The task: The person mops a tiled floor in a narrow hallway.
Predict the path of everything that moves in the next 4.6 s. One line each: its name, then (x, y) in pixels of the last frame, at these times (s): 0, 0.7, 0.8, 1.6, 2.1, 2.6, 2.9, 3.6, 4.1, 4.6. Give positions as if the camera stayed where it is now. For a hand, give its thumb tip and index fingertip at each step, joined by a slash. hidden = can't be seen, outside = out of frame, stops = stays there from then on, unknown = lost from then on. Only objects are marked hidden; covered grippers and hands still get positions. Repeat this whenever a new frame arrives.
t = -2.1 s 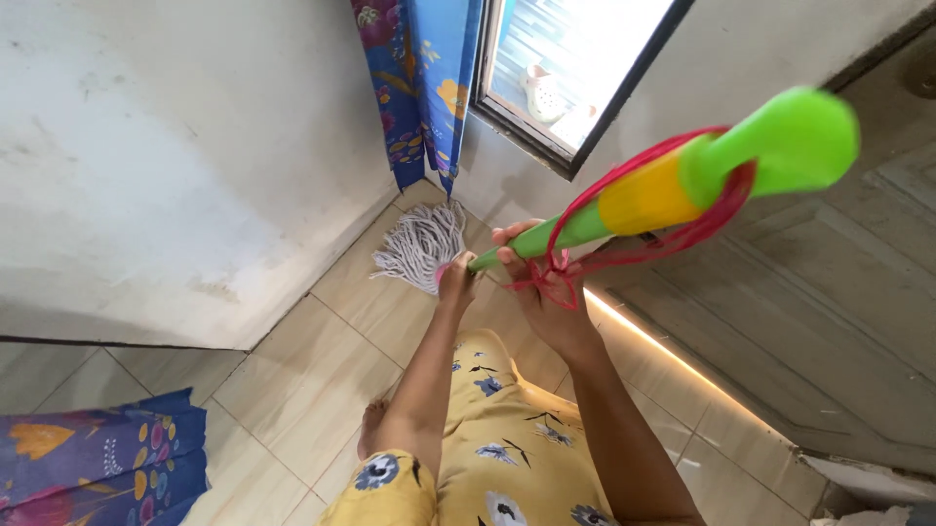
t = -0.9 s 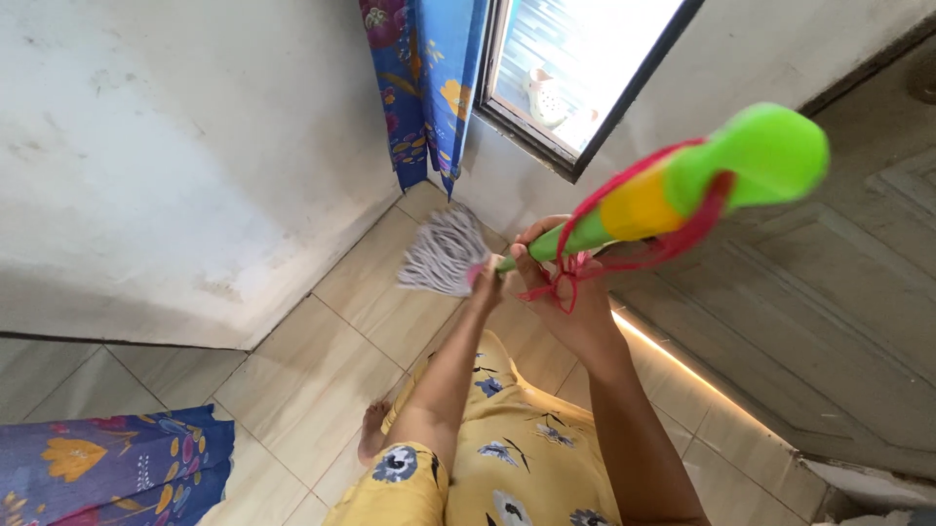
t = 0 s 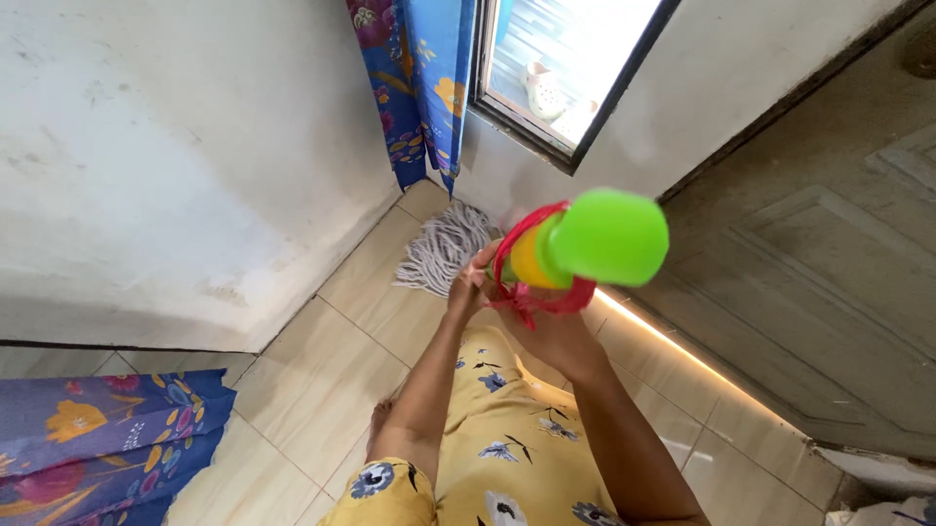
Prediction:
green-handled string mop: (496, 269) (549, 268) (545, 264) (461, 257) (505, 258) (519, 259) (501, 253) (554, 246) (548, 254) (508, 242)
left hand: (484, 268)/(507, 243) (560, 316)/(556, 304) (559, 317)/(555, 307) (458, 257)/(451, 248) (507, 266)/(496, 253) (514, 258)/(515, 243) (497, 248)/(492, 237) (535, 234)/(541, 216) (641, 125)/(619, 138) (614, 202)/(590, 165)
right hand: (479, 290)/(478, 268) (541, 269)/(554, 249) (536, 272)/(553, 251) (481, 257)/(490, 238) (521, 238)/(530, 228) (498, 262)/(507, 241) (480, 262)/(482, 253) (556, 203)/(575, 178) (542, 230)/(553, 208) (487, 258)/(491, 242)

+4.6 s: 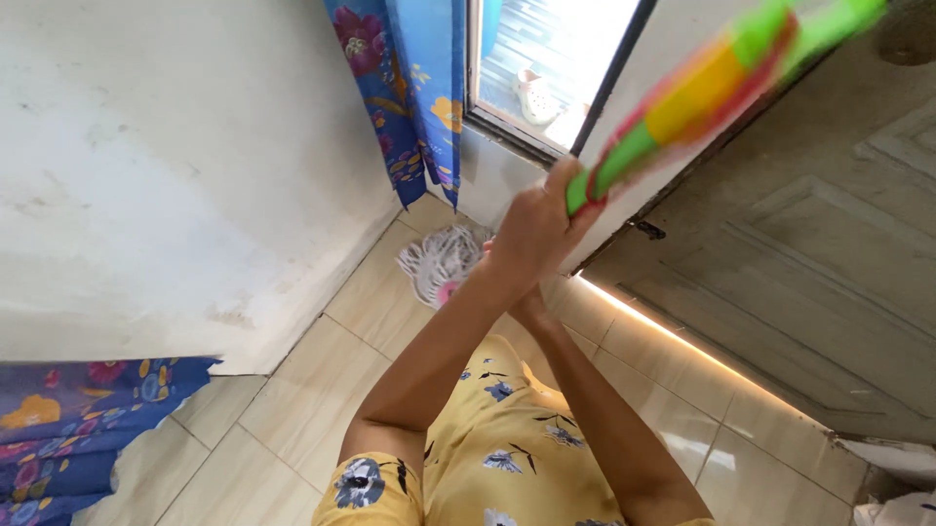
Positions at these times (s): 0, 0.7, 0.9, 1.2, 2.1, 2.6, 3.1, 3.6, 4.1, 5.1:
green-handled string mop: (505, 248) (495, 251) (511, 253) (549, 227) (541, 197) (540, 203) (571, 211) (547, 240) (497, 237) (527, 238)
left hand: (602, 204)/(577, 169) (532, 143)/(516, 152) (540, 166)/(527, 184) (576, 230)/(560, 194) (581, 192)/(561, 162) (725, 217)/(710, 166) (686, 143)/(654, 126) (624, 155)/(602, 158) (559, 193)/(539, 179) (571, 156)/(554, 175)
right hand: (486, 265)/(490, 249) (485, 264)/(495, 257) (503, 270)/(512, 256) (498, 265)/(507, 239) (501, 253)/(504, 241) (523, 203)/(532, 189) (540, 239)/(542, 226) (529, 254)/(529, 245) (459, 276)/(459, 246) (518, 249)/(535, 235)

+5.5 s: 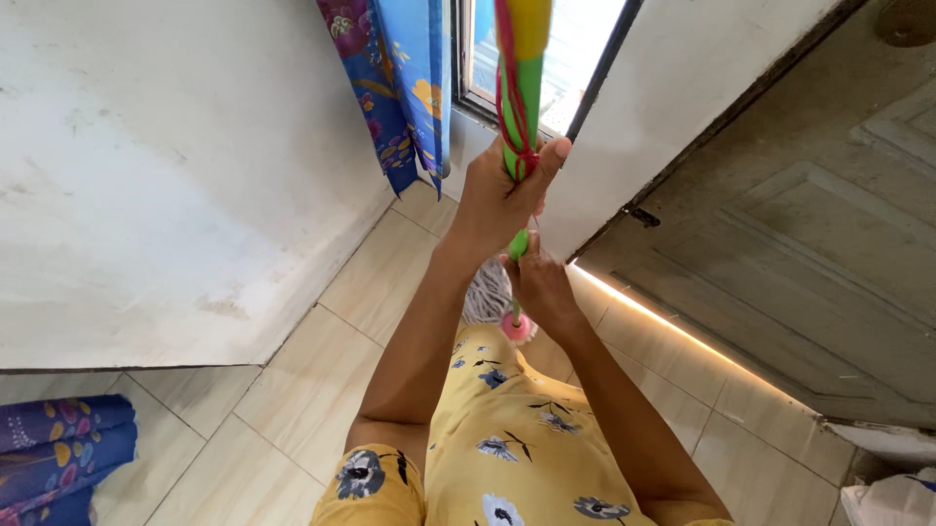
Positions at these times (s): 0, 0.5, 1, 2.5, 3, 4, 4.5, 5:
green-handled string mop: (518, 244) (530, 206) (498, 219) (518, 210) (527, 247) (481, 224) (499, 215) (520, 234)
left hand: (563, 149)/(547, 169) (564, 207)/(547, 166) (549, 152)/(533, 136) (558, 203)/(542, 164) (566, 167)/(553, 180) (521, 147)/(501, 141) (550, 175)/(528, 159) (569, 162)/(550, 168)
right hand: (503, 256)/(524, 242) (483, 263)/(497, 230) (473, 257)/(480, 237) (494, 261)/(493, 252) (514, 255)/(530, 233) (464, 266)/(466, 258) (479, 254)/(479, 249) (510, 247)/(520, 227)

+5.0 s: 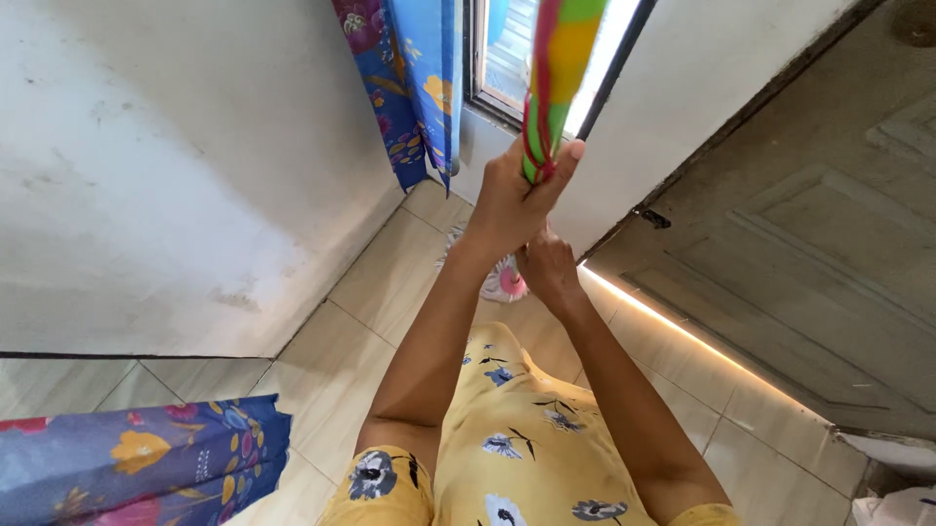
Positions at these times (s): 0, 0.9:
green-handled string mop: (526, 226) (505, 235)
left hand: (577, 153)/(558, 160) (563, 149)/(544, 140)
right hand: (517, 240)/(527, 221) (487, 262)/(492, 251)

